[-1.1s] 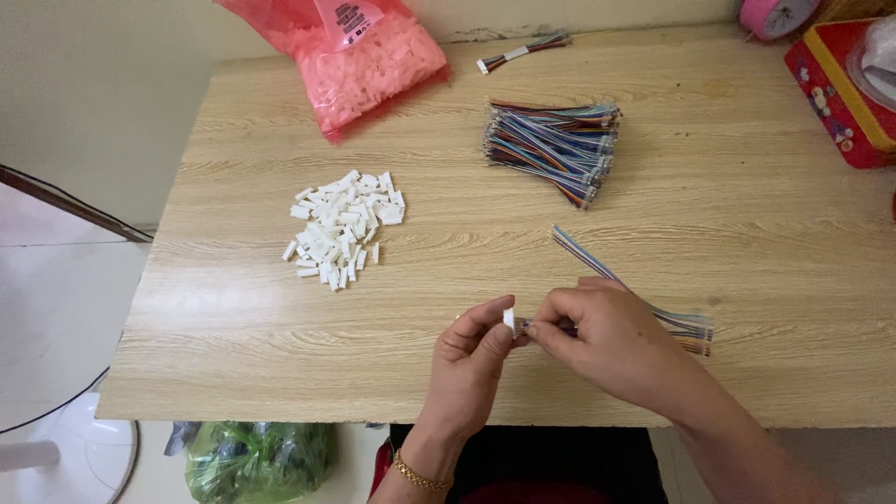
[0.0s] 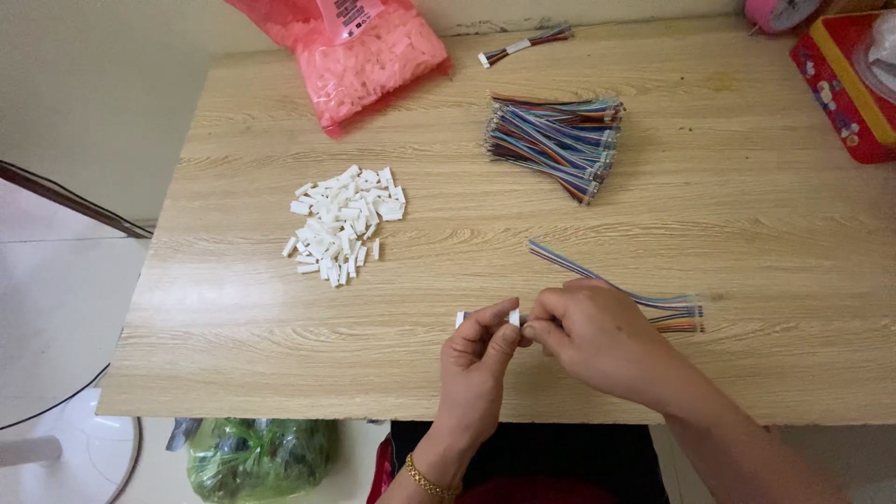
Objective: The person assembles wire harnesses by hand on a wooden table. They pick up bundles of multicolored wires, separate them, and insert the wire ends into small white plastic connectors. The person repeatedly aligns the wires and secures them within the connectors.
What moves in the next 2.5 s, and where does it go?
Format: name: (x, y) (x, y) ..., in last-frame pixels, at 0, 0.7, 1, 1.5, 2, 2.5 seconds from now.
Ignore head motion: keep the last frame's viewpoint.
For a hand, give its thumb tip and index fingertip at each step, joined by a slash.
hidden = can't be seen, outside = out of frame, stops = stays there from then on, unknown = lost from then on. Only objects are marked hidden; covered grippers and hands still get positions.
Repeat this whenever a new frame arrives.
small white plastic connector: (514, 318) (505, 322) (496, 320) (442, 307) hidden hidden
small bunch of multicolored wires: (633, 305) (597, 306) (592, 309) (522, 319) (528, 310) (512, 297)
left hand: (514, 331)/(518, 307) (503, 333)/(509, 311) (492, 328)/(496, 305) (438, 315)/(442, 293) (473, 304)/(468, 293) (548, 310)/(549, 309)
right hand: (530, 331)/(544, 330) (519, 342)/(537, 345) (512, 338)/(526, 339) (564, 304)/(568, 305) (558, 300)/(559, 311) (562, 307)/(562, 322)

